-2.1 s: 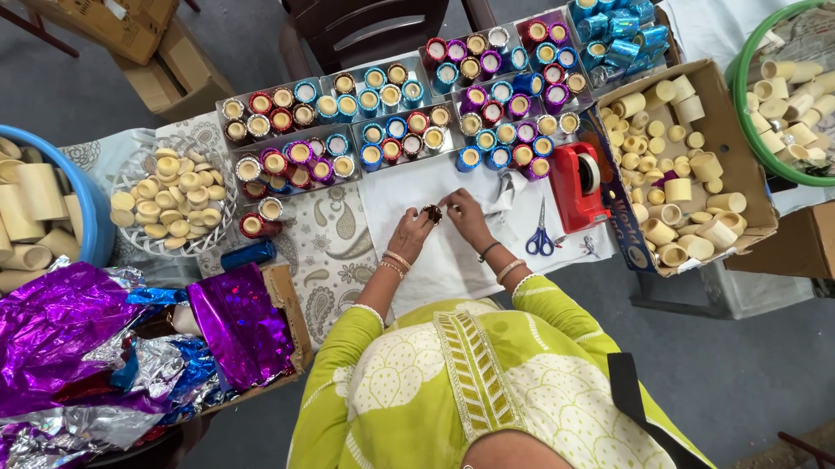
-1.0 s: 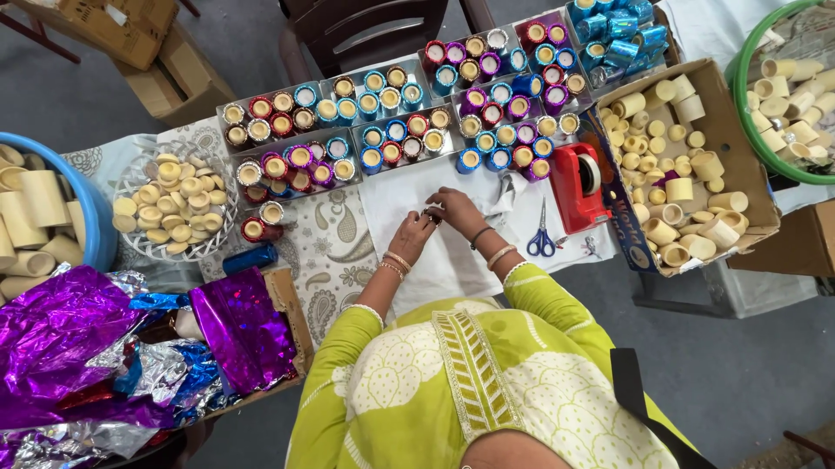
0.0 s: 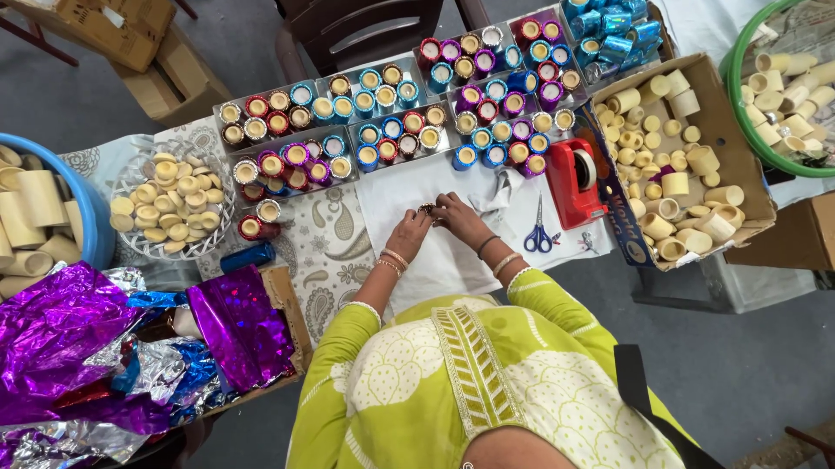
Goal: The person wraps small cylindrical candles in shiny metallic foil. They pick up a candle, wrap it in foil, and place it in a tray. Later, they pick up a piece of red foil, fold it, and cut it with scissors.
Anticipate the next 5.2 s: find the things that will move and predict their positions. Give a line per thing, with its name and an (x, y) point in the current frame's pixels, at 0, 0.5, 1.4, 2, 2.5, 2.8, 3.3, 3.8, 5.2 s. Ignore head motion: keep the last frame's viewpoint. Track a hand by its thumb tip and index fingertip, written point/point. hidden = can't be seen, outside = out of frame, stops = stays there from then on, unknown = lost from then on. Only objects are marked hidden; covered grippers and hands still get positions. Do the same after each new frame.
right hand: (434, 224)/(432, 217) (434, 225)/(429, 218) (433, 225)/(431, 218) (431, 226)/(431, 217) (434, 226)/(428, 211) (438, 224)/(433, 208) (436, 225)/(432, 214) (438, 229)/(433, 219) (466, 228)/(463, 214)

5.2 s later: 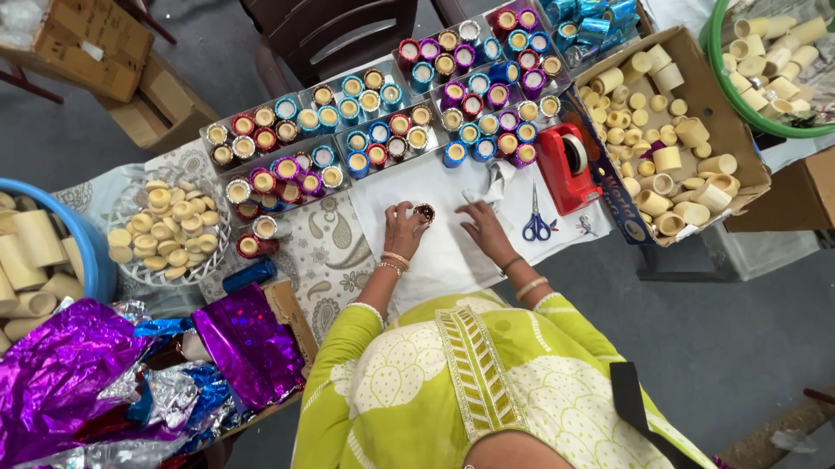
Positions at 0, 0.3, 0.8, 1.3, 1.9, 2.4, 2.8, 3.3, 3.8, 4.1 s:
left hand: (425, 228)/(424, 222) (420, 212)/(421, 199) (408, 217)/(417, 215) (398, 218)/(403, 209) (402, 231)/(412, 219) (409, 230)/(413, 223) stops
right hand: (459, 225)/(455, 211) (492, 253)/(492, 241) (525, 247)/(525, 238) (588, 207)/(592, 196) (578, 202)/(584, 199) (580, 200)/(583, 200) (585, 201)/(585, 201) (586, 206)/(591, 203) (582, 211)/(587, 213) (582, 215)/(583, 215)

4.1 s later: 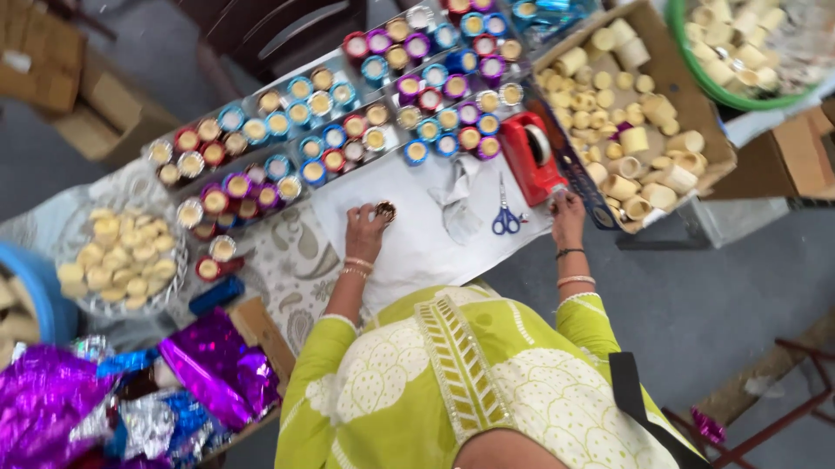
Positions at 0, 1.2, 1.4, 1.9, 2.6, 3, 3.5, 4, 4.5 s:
left hand: (384, 225)/(386, 219) (392, 230)/(385, 213) (392, 225)/(386, 216) (391, 223)/(385, 211) (392, 220)/(388, 204) (395, 220)/(389, 206) (395, 221)/(392, 208) (393, 220)/(393, 212) (377, 207)/(377, 196)
right hand: (556, 192)/(558, 191) (390, 214)/(395, 210) (392, 209)/(393, 210) (392, 212)/(395, 213) (391, 209)/(396, 208) (392, 212)/(395, 208) (400, 217)/(398, 215) (402, 217)/(400, 216) (406, 198)/(401, 190)

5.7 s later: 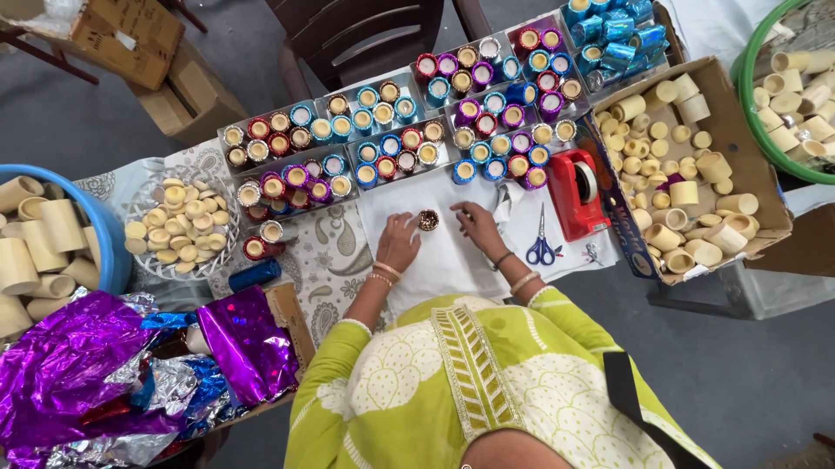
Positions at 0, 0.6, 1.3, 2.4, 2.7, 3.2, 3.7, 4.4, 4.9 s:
small cream wax disc: hidden hidden hidden hidden hidden hidden (235, 225) (432, 215) (432, 215)
left hand: (417, 236)/(419, 216) (415, 242)/(422, 222) (237, 255)/(236, 252) (217, 223)/(216, 228) (228, 223)/(216, 222) (227, 223)/(215, 222) (244, 218)/(237, 212) (434, 226)/(437, 203) (429, 229)/(434, 218)
right hand: (457, 216)/(452, 209) (454, 240)/(448, 231) (462, 256)/(463, 251) (472, 247)/(475, 240) (468, 252)/(471, 247) stops

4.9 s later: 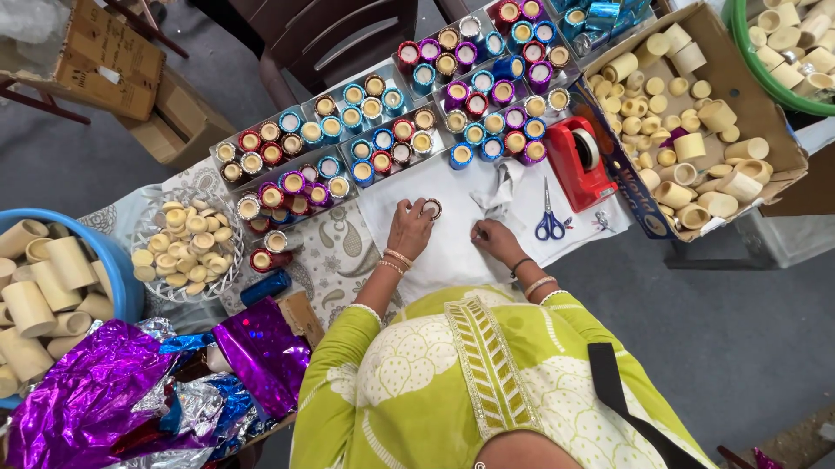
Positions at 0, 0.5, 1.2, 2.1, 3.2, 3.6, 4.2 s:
dark red foil-wrapped candle: (431, 210) (430, 208) (430, 209) (337, 223) (313, 176) (309, 175) (303, 175)
small cream wax disc: (431, 208) (429, 208) (426, 210) (324, 233) (303, 182) (300, 179) (296, 178)
left hand: (430, 223)/(432, 212) (432, 229)/(434, 211) (437, 226)/(425, 186) (350, 226)/(322, 198) (329, 179)/(306, 143) (325, 183)/(297, 140) (325, 178)/(286, 155)

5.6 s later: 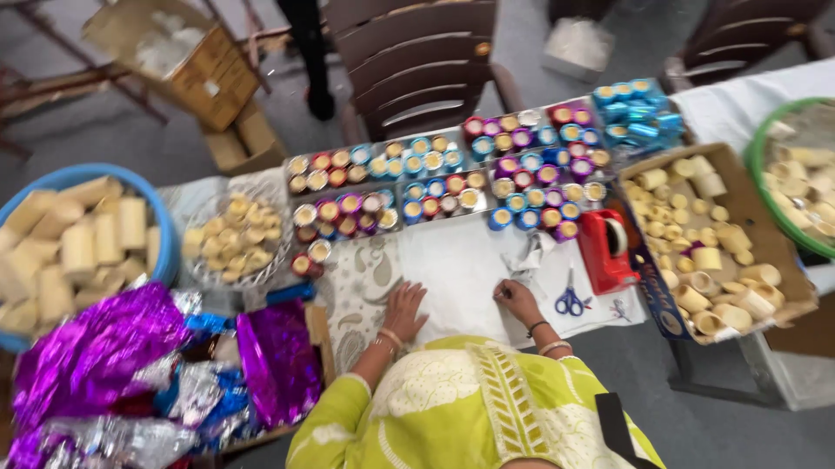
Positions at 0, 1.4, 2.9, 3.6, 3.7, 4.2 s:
bare cream cylindrical candle: hidden hidden (448, 289) (441, 307) (445, 305) (460, 272)
small white wiping cloth: (524, 255) (524, 255) (524, 255) (501, 279) (503, 277) (491, 292)
left hand: (427, 315)/(424, 289) (394, 346)/(395, 294) (460, 303)/(453, 286) (451, 320)/(445, 302) (453, 319)/(448, 301) (469, 282)/(461, 269)
right hand: (494, 297)/(498, 294) (636, 267)/(644, 264) (515, 306)/(522, 279) (487, 293)/(478, 283) (492, 286)/(481, 274) (483, 290)/(475, 272)

